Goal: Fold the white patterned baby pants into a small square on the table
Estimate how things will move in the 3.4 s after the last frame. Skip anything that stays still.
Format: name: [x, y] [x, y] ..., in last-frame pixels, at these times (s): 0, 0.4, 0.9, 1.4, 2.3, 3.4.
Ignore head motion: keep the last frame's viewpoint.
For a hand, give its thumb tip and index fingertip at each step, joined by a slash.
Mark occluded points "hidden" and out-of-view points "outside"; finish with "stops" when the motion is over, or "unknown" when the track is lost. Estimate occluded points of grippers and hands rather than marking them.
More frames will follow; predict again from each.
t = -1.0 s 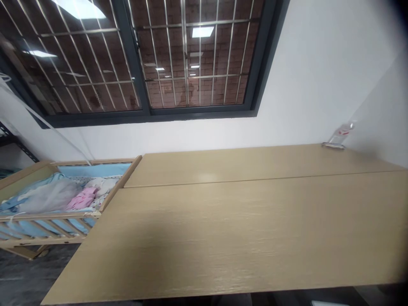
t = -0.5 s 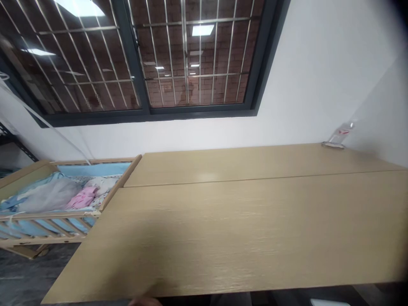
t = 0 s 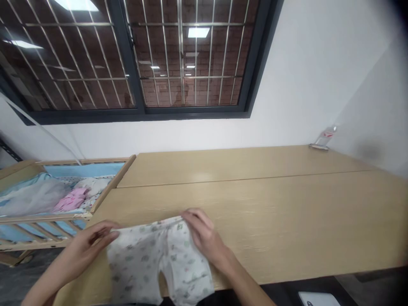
white patterned baby pants: [159, 259] [184, 248] [184, 250] [185, 235] [184, 231] [168, 232]
left hand: [119, 232]/[117, 230] [159, 209]/[161, 215] [169, 228]/[166, 215] [171, 203]/[167, 194] [237, 269]/[222, 266] [183, 268]/[181, 285]
right hand: [192, 222]/[179, 213] [201, 204]/[195, 202] [198, 215]/[193, 211] [196, 196]/[192, 190] [197, 186]/[197, 186] [179, 179]/[182, 175]

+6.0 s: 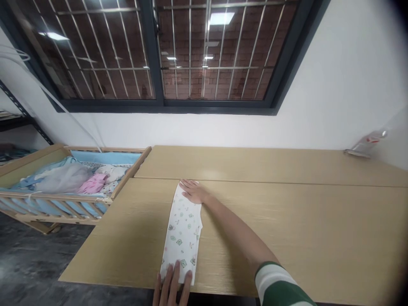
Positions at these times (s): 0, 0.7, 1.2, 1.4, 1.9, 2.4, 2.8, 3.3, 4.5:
white patterned baby pants: [183, 228] [198, 223] [198, 222] [200, 236] [205, 228] [201, 217] [205, 219] [203, 215] [202, 216]
left hand: [191, 297]/[189, 271] [205, 277]/[203, 258] [190, 283]/[193, 269] [188, 292]/[193, 287] [194, 254]/[194, 248] [194, 194]/[195, 194] [200, 209]/[196, 201] [212, 255]/[206, 241] [190, 232]/[194, 231]

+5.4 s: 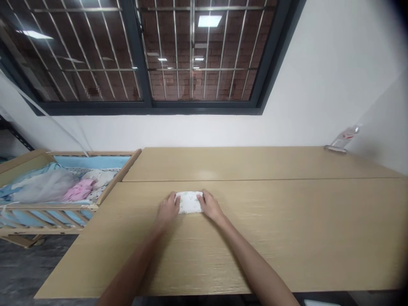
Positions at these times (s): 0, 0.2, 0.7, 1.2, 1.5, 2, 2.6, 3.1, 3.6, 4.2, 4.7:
left hand: [177, 197]/[177, 198] [178, 197]/[177, 198] [195, 209]/[189, 192] [190, 210]/[183, 194] [186, 208]/[183, 194] [180, 210]/[185, 198] [180, 205]/[179, 200] [186, 215]/[185, 209] [201, 231]/[193, 213] [201, 231]/[194, 215] [183, 205]/[175, 208]
right hand: [199, 195]/[199, 198] [199, 195]/[200, 195] [189, 208]/[184, 192] [190, 207]/[196, 191] [192, 207]/[197, 188] [199, 208]/[192, 193] [200, 192]/[206, 189] [194, 198]/[196, 193] [189, 210]/[182, 198] [189, 200]/[186, 189] [196, 196]/[197, 185]

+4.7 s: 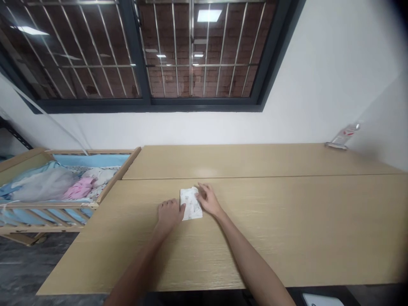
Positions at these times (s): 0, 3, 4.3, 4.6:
white patterned baby pants: [191, 203] [156, 258] [188, 232] [188, 224]
left hand: [183, 203]/[176, 205] [114, 236]/[116, 236] [177, 196]/[173, 185] [178, 189]/[174, 180]
right hand: [197, 193]/[197, 183] [190, 228]/[191, 219] [203, 191]/[199, 184] [204, 186]/[200, 179]

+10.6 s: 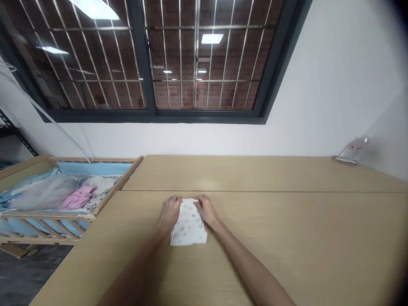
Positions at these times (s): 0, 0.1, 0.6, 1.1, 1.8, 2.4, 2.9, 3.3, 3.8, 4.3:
white patterned baby pants: [189, 223] [189, 222] [188, 219] [188, 223] [188, 222] [188, 215] [188, 207] stops
left hand: [178, 201]/[182, 202] [178, 202]/[182, 199] [202, 260]/[194, 243] [203, 260]/[197, 237] [175, 243]/[179, 241] [179, 238]/[178, 227] [179, 205]/[176, 207] [184, 205]/[180, 193] [188, 215]/[181, 199] [186, 217]/[185, 202]
right hand: [196, 201]/[193, 200] [197, 201]/[194, 197] [178, 240]/[167, 226] [184, 217]/[178, 205] [198, 226]/[194, 220] [198, 226]/[194, 223] [199, 203]/[200, 200] [194, 208]/[193, 195] [191, 215]/[194, 198] [198, 220]/[193, 200]

